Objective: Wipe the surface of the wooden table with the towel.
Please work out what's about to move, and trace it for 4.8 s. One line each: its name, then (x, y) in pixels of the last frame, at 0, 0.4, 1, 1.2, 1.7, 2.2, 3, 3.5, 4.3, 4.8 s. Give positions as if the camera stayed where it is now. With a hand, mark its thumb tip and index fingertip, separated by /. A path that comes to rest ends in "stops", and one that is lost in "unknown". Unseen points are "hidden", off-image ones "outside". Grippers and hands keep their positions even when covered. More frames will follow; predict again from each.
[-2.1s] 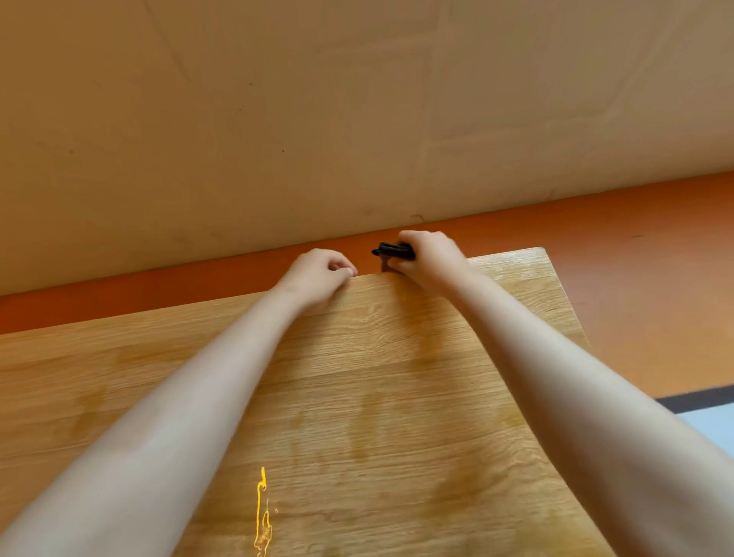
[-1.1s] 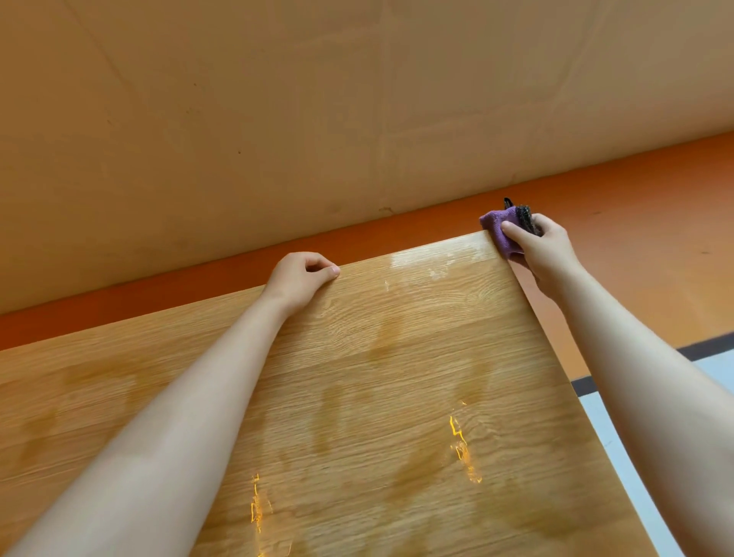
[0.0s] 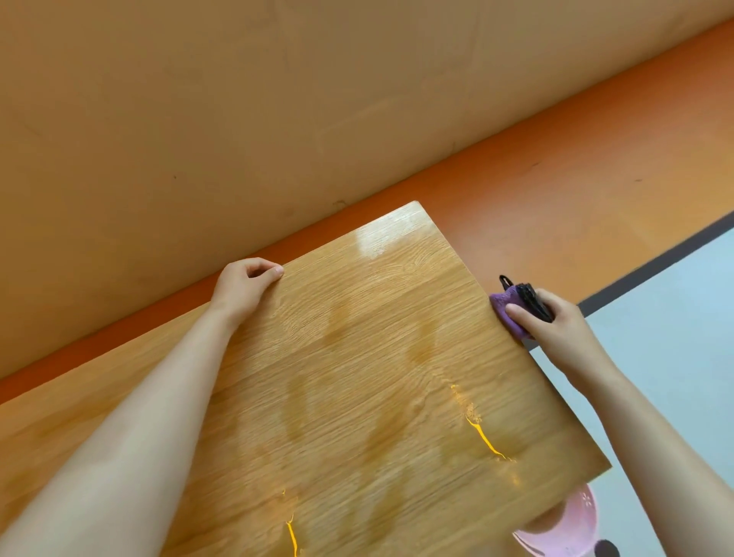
folded purple and black towel: (520, 306) (503, 288) (566, 370) (599, 417) (672, 518) (621, 465) (534, 430) (546, 396) (478, 353) (484, 370)
left hand: (281, 266)/(287, 270) (280, 266)/(286, 271) (280, 265)/(286, 270) (280, 266)/(285, 271) (292, 333)/(295, 317) outside/(451, 535) outside/(443, 528) outside/(442, 517) outside/(442, 516) outside/(444, 515)
right hand: (507, 305)/(504, 304) (493, 289)/(493, 292) (548, 366)/(551, 367) (580, 411)/(594, 424) (661, 507)/(683, 534) (607, 465)/(630, 467) (521, 435)/(537, 427) (535, 404)/(551, 400) (471, 362)/(481, 356) (482, 383)/(499, 377)

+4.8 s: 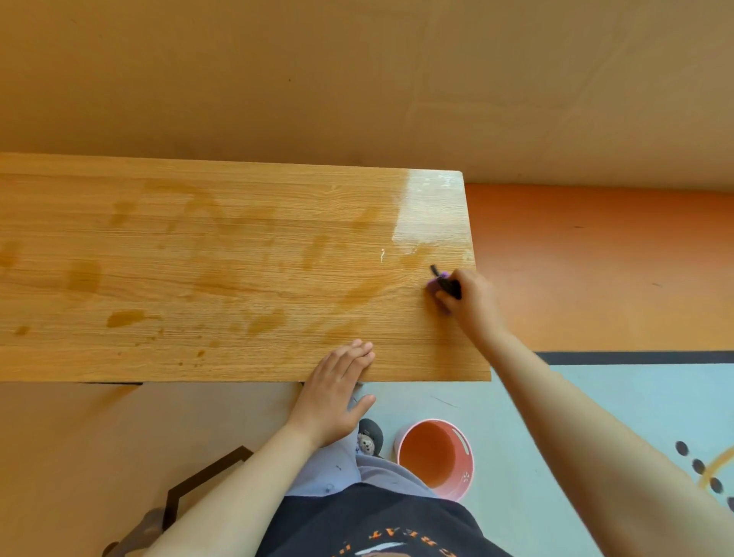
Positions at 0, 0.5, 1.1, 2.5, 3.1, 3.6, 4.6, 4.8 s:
folded purple and black towel: (445, 285) (409, 289) (460, 216) (448, 159) (431, 178) (376, 220) (429, 188) (421, 207)
left hand: (376, 393)/(374, 351) (384, 380)/(375, 352) (390, 309)/(361, 284) stops
right hand: (439, 293)/(452, 294) (402, 296)/(415, 291) (454, 220)/(466, 220) (447, 161)/(456, 163) (430, 187)/(435, 181) (380, 231)/(378, 219) (426, 196)/(431, 192) (418, 217)/(421, 210)

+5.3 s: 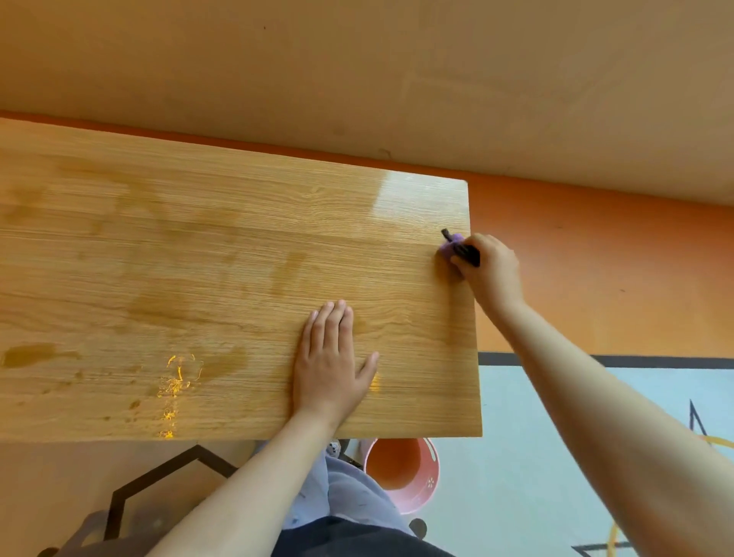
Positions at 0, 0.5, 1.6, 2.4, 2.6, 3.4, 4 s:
folded purple and black towel: (460, 249) (411, 327) (381, 326) (412, 394) (291, 420) (125, 417) (236, 389)
left hand: (372, 349)/(342, 312) (368, 354)/(342, 312) (255, 439)/(244, 400) (259, 435)/(243, 403) (260, 438)/(244, 405) (55, 449)/(56, 415) (51, 451)/(52, 416)
right hand: (453, 258)/(461, 254) (406, 340)/(416, 328) (376, 335)/(383, 324) (401, 400)/(414, 400) (285, 433)/(297, 423) (113, 432)/(131, 415) (226, 398)/(244, 388)

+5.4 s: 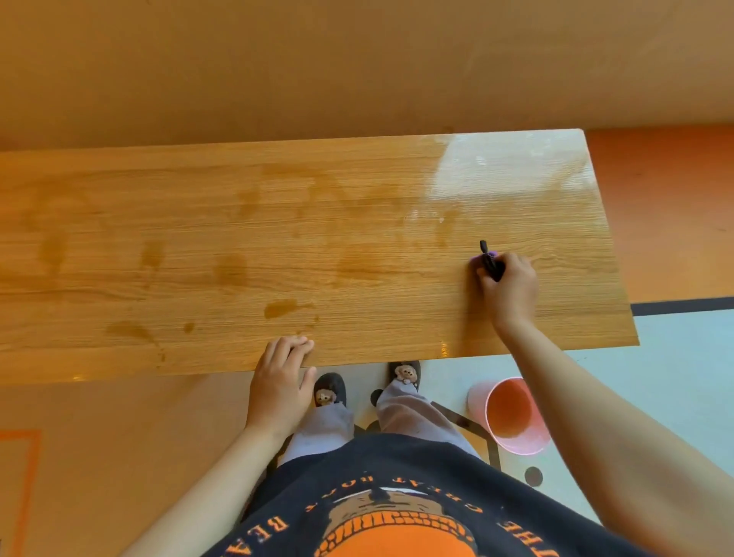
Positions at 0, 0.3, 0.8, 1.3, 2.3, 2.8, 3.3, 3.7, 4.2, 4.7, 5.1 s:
folded purple and black towel: (490, 264) (393, 277) (489, 221) (468, 206) (446, 174) (484, 158) (386, 186) (424, 130) (385, 200) (382, 277) (375, 330)
left hand: (311, 374)/(310, 348) (371, 349)/(366, 322) (386, 343)/(374, 318) (385, 342)/(373, 314) (386, 342)/(373, 314) (386, 342)/(374, 314) (387, 341)/(374, 312) (386, 341)/(373, 311) (388, 343)/(374, 312) (379, 344)/(370, 319) (267, 368)/(245, 343)
right hand: (484, 272)/(494, 268) (389, 286)/(398, 277) (481, 226)/(490, 223) (463, 215)/(471, 209) (443, 179)/(452, 173) (479, 161)/(487, 159) (387, 193)/(390, 181) (425, 133)/(429, 125) (388, 206)/(384, 193) (391, 287)/(383, 272) (387, 344)/(379, 327)

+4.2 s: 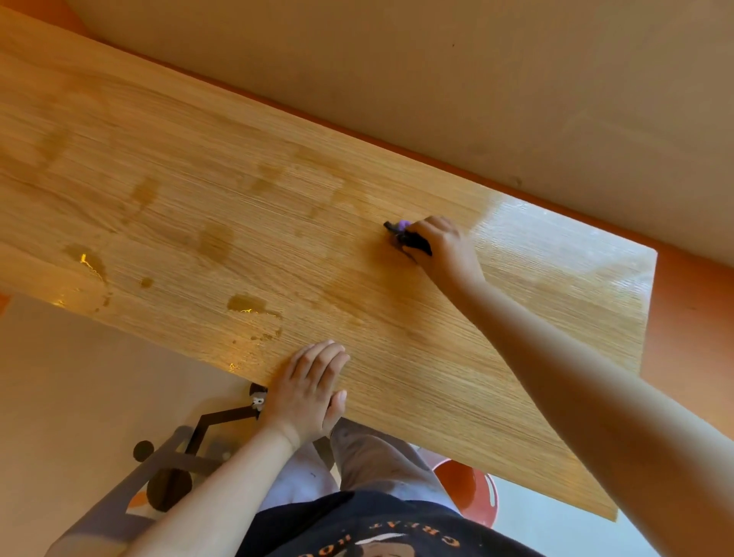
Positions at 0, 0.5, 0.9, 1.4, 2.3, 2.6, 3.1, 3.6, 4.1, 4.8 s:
folded purple and black towel: (407, 237) (366, 319) (333, 373) (374, 398) (361, 357) (256, 305) (359, 291) (409, 287) (302, 250) (395, 226)
left hand: (342, 390)/(343, 350) (330, 390)/(335, 357) (203, 362)/(196, 323) (195, 357)/(191, 323) (200, 357)/(192, 321) (199, 353)/(192, 319) (199, 352)/(191, 318) (199, 352)/(192, 320) (198, 350)/(192, 324) (203, 312)/(198, 290)
right hand: (408, 245)/(410, 230) (371, 334)/(369, 314) (339, 392)/(339, 371) (361, 403)/(374, 403) (352, 369)/(366, 361) (252, 313)/(263, 303) (348, 296)/(362, 293) (398, 291)/(410, 292) (295, 252)/(310, 248) (391, 230)/(404, 229)

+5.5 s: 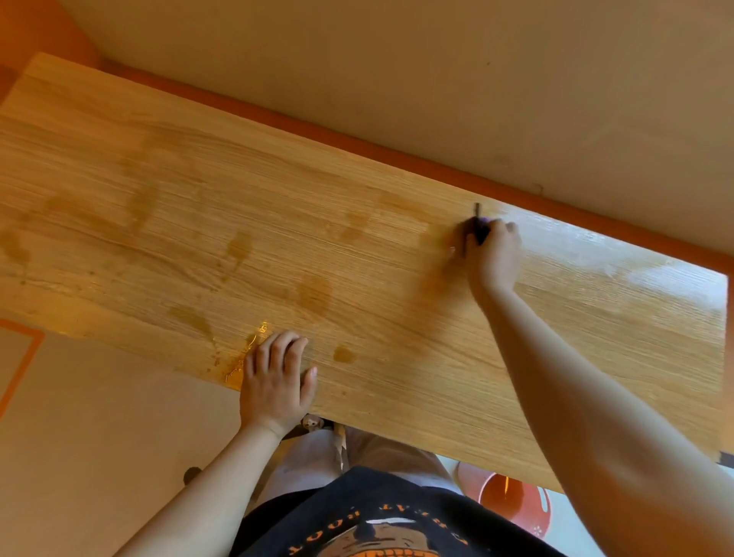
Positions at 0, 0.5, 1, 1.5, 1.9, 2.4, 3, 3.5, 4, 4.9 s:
folded purple and black towel: (476, 230) (464, 215) (370, 202) (423, 161) (377, 241) (370, 256) (322, 395) (322, 344) (389, 332) (365, 330)
left hand: (310, 364)/(299, 340) (311, 364)/(300, 338) (311, 364)/(298, 337) (311, 363)/(297, 338) (312, 364)/(300, 338) (311, 364)/(301, 343) (245, 363)/(249, 339) (153, 338)/(144, 314) stops
right hand: (478, 228)/(486, 228) (460, 217)/(469, 211) (373, 208)/(379, 191) (428, 162)/(428, 151) (382, 251)/(376, 232) (369, 265)/(367, 249) (321, 412)/(317, 385) (317, 357)/(326, 339) (379, 339)/(389, 329) (356, 337)/(368, 333)

